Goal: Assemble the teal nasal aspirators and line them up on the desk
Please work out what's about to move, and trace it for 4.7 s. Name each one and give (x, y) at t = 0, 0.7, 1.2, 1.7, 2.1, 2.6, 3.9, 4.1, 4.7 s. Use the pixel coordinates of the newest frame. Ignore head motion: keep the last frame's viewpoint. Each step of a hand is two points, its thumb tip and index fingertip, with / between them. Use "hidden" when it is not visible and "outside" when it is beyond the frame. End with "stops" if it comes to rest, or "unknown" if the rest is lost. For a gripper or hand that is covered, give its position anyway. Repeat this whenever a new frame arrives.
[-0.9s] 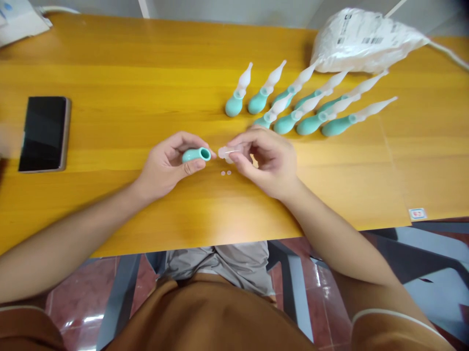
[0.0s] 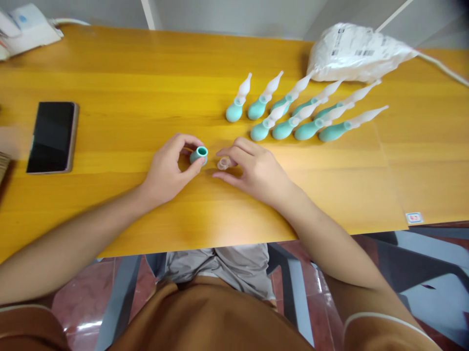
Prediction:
teal aspirator bulb: (259, 133) (259, 133) (259, 133) (259, 133) (259, 133) (264, 131) (216, 209) stops
clear plastic aspirator chamber: (269, 122) (269, 122) (269, 122) (269, 122) (269, 122) (279, 120) (216, 182) stops
white silicone nozzle tip: (278, 112) (278, 112) (278, 112) (278, 112) (278, 112) hidden (216, 168) stops
left hand: (204, 160)/(201, 150) (204, 169)/(207, 159) (204, 167)/(206, 155) (206, 169)/(209, 157) (205, 172)/(207, 155) (194, 183)/(197, 168) (230, 197)/(218, 190) (231, 199)/(217, 189) (231, 202)/(214, 191)
right hand: (214, 175)/(216, 162) (219, 173)/(216, 163) (217, 168)/(221, 161) (216, 170)/(220, 156) (276, 125)/(273, 119) (301, 104)/(293, 108) (223, 191)/(218, 188) (222, 191)/(220, 191) (219, 188)/(222, 190)

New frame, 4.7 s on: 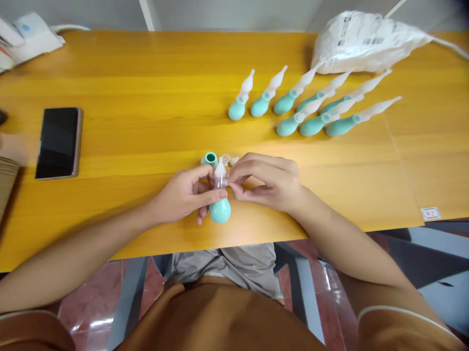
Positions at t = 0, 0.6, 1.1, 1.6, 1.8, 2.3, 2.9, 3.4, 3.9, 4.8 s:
teal aspirator bulb: (220, 209) (215, 216) (213, 216) (204, 210) (201, 203) (191, 196) (192, 190) (194, 193) (195, 192) (199, 193)
clear plastic aspirator chamber: (221, 181) (221, 189) (222, 190) (221, 196) (214, 199) (204, 196) (205, 186) (207, 191) (209, 191) (211, 191)
white silicone nozzle tip: (221, 169) (223, 176) (226, 177) (230, 188) (234, 183) (223, 196) (221, 185) (224, 189) stops
left hand: (236, 202)/(218, 191) (230, 206)/(218, 197) (228, 202)/(218, 200) (228, 203)/(220, 206) (222, 207)/(216, 210) (224, 201)/(221, 195) (220, 191)/(208, 188) (224, 195)/(209, 193) (226, 194)/(208, 196) (223, 193)/(222, 191)
right hand: (224, 188)/(226, 190) (253, 176)/(249, 180) (246, 174)/(242, 177) (229, 195)/(231, 190) (238, 178)/(238, 180) (219, 203)/(227, 193) (227, 190)/(226, 189) (217, 196)/(229, 192) (257, 173)/(254, 178) (224, 201)/(225, 191)

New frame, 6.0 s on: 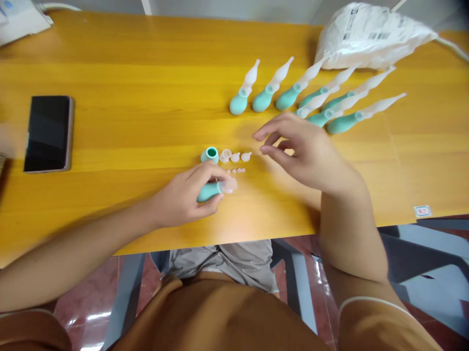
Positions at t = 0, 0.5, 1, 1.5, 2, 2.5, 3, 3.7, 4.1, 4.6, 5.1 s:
teal aspirator bulb: (207, 192) (209, 197) (216, 219) (219, 218) (223, 202) (263, 193) (287, 150) (281, 154) stops
clear plastic aspirator chamber: (228, 185) (235, 195) (239, 217) (265, 151) (260, 155) (260, 155) (260, 155) (260, 155) (252, 146) (262, 148) (282, 127)
left hand: (217, 194)/(226, 184) (230, 206)/(215, 192) (239, 228)/(206, 208) (230, 238)/(232, 218) (235, 217)/(227, 193) (234, 225)/(230, 189) (237, 212)/(231, 194) (235, 214)/(229, 205) stops
right hand: (259, 148)/(252, 145) (230, 211)/(225, 199) (250, 228)/(233, 219) (262, 156)/(261, 157) (273, 159)/(275, 141) (267, 208)/(261, 192) (285, 153)/(289, 143) (283, 160)/(282, 142) (257, 155)/(235, 145) (262, 151)/(249, 151) (263, 149)/(263, 111)

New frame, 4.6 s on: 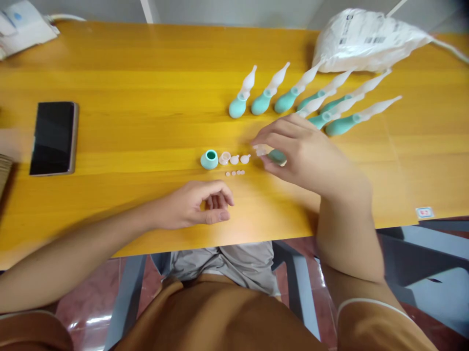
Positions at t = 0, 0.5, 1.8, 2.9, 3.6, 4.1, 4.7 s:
clear plastic aspirator chamber: (261, 150) (279, 130) (257, 154) stops
teal aspirator bulb: (288, 124) (288, 124) (288, 124) (288, 125) (212, 216) (212, 212) (212, 209)
clear plastic aspirator chamber: (303, 113) hidden hidden (304, 115) (224, 190) (221, 184) (222, 183)
white silicone nozzle tip: (314, 104) (314, 104) (314, 104) hidden (230, 176) (225, 170) (226, 170)
left hand: (236, 217)/(228, 208) (236, 217)/(227, 210) (240, 222)/(228, 213) (234, 215)/(226, 214) (232, 204)/(232, 208) (232, 192)/(243, 190) (232, 187)/(240, 189)
right hand: (261, 153)/(248, 154) (262, 152)/(260, 115) (270, 161)/(268, 145) (312, 105)/(308, 103) (235, 189)/(227, 163) (235, 194)/(226, 191) (231, 185)/(228, 187)

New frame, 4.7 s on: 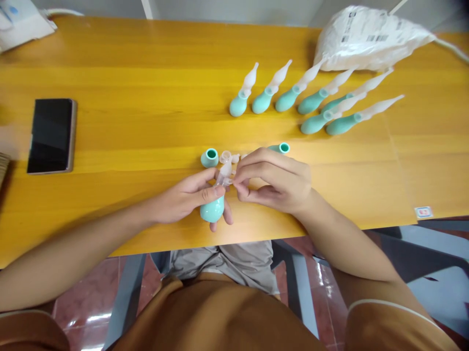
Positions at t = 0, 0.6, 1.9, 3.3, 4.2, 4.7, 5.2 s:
teal aspirator bulb: (213, 208) (212, 207) (213, 210) (193, 198) (195, 192) stops
clear plastic aspirator chamber: (223, 181) (222, 181) (224, 185) (209, 199) (212, 185) (216, 190) (214, 189)
white silicone nozzle tip: (226, 169) (226, 168) (230, 172) (229, 202) (221, 192) (224, 197) (227, 201)
left hand: (232, 186)/(240, 188) (232, 186)/(242, 181) (236, 190)/(230, 193) (232, 213)/(223, 198) (219, 197)/(218, 187) (227, 203)/(221, 196) (233, 205)/(224, 199)
right hand: (231, 184)/(229, 186) (234, 187)/(225, 188) (251, 170)/(251, 176) (229, 203)/(230, 196) (228, 197)/(221, 198) (228, 201)/(232, 198) (232, 199)/(241, 205)

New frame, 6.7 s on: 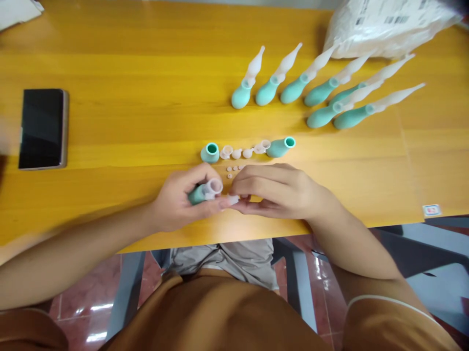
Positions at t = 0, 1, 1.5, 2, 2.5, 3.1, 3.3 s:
teal aspirator bulb: (198, 195) (201, 193) (203, 194) (210, 196) (216, 212) (212, 219) (203, 197)
clear plastic aspirator chamber: (213, 188) (221, 182) (224, 184) (235, 194) (244, 212) (236, 191) (232, 190)
white silicone nozzle tip: (231, 201) (240, 186) (239, 187) hidden hidden hidden hidden
left hand: (229, 203)/(210, 197) (220, 198)/(228, 189) (222, 199)/(217, 180) (228, 203)/(218, 192) (232, 232)/(226, 209) (233, 231)/(214, 224) (227, 209)/(209, 193)
right hand: (231, 202)/(231, 201) (241, 188)/(239, 191) (241, 189)/(241, 196) (236, 207)/(225, 197) (248, 221)/(235, 215) (234, 194)/(226, 197) (233, 195)/(220, 193)

